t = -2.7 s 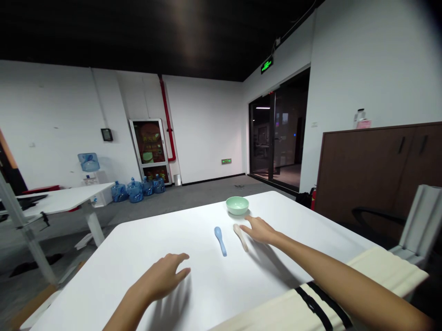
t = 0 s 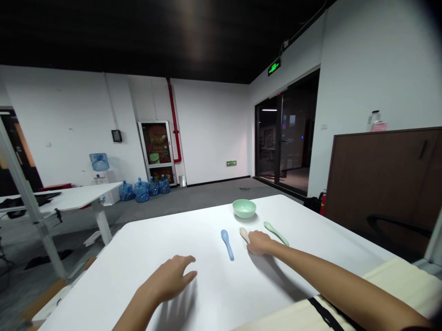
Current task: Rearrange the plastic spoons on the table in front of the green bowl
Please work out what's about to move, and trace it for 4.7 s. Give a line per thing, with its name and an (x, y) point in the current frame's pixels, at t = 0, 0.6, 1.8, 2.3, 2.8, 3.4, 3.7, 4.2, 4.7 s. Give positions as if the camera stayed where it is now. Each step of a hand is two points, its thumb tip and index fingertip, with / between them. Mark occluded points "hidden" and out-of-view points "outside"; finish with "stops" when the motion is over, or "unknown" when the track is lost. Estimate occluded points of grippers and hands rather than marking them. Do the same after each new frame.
beige plastic spoon: (247, 238) hidden (244, 212) stops

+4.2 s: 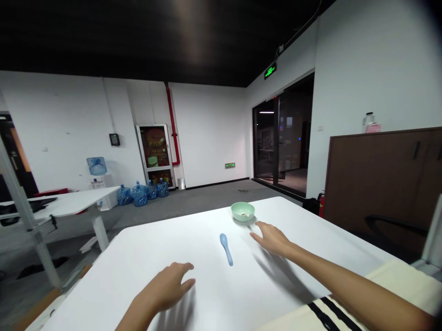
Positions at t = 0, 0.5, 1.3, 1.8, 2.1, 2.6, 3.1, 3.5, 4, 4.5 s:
beige plastic spoon: (245, 216) (245, 216) (245, 216) (245, 216) (243, 214) (243, 215) (253, 211) (270, 220) (275, 227) (278, 228)
right hand: (253, 233)/(255, 226) (256, 232)/(259, 226) (256, 231)/(259, 226) (245, 211)/(249, 212) (244, 212)/(249, 211) (243, 213)/(247, 213) (259, 217)/(264, 222) (277, 233)/(281, 235) (284, 236)/(285, 235) (287, 238)/(287, 236)

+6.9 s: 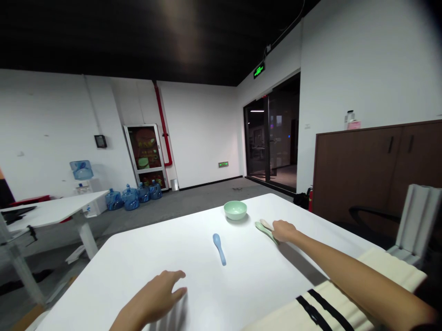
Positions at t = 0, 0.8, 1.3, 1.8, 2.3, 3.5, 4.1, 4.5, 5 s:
right hand: (275, 234)/(275, 231) (272, 228)/(275, 229) (269, 225)/(274, 227) (253, 220)/(253, 213) (251, 230)/(250, 217) (253, 231)/(253, 224) stops

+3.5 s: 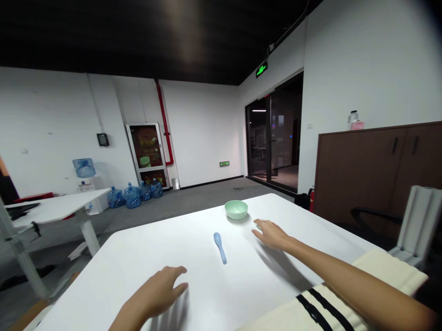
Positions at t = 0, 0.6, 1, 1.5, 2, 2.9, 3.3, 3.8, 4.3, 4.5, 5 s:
green plastic spoon: (268, 233) (268, 233) (268, 233) (268, 233) (268, 233) (268, 233) (268, 233) (264, 229) (263, 229) (256, 232) (251, 235)
right hand: (254, 230)/(254, 222) (254, 230)/(254, 224) (254, 232)/(254, 225) (254, 232)/(254, 225) (253, 232)/(254, 224) (258, 219)/(258, 214) (262, 215)/(264, 215) (271, 232)/(269, 229) (272, 237)/(265, 226) (263, 238)/(263, 232) (256, 242)/(260, 242)

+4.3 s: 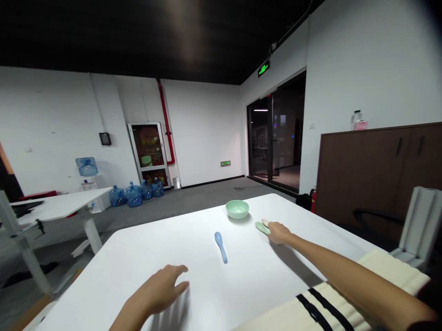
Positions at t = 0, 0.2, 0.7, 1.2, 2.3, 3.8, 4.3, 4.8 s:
beige plastic spoon: (266, 223) (266, 223) (266, 223) hidden (268, 225) (237, 212) stops
green plastic spoon: (264, 229) (257, 232) (252, 235) stops
left hand: (189, 282)/(188, 272) (189, 282)/(188, 272) (188, 282)/(187, 272) (190, 282)/(188, 272) (190, 276)/(189, 264) (188, 273)/(188, 262) stops
right hand: (273, 237)/(266, 226) (264, 238)/(264, 231) (257, 241)/(261, 242) (252, 223)/(253, 216) (267, 223)/(275, 225) (240, 212)/(243, 210) (246, 209)/(249, 207) (251, 231)/(251, 219)

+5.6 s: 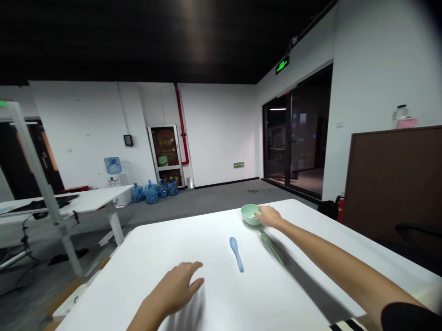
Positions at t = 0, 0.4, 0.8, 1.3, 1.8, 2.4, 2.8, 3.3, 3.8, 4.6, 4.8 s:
beige plastic spoon: (254, 218) (250, 216) (246, 214) (245, 243) (245, 248) (246, 250) (246, 252) stops
blue plastic spoon: (237, 253) (237, 253) (237, 253) (237, 253) (237, 253) (234, 250) (230, 248) (253, 231) (284, 231) (288, 236) (288, 236)

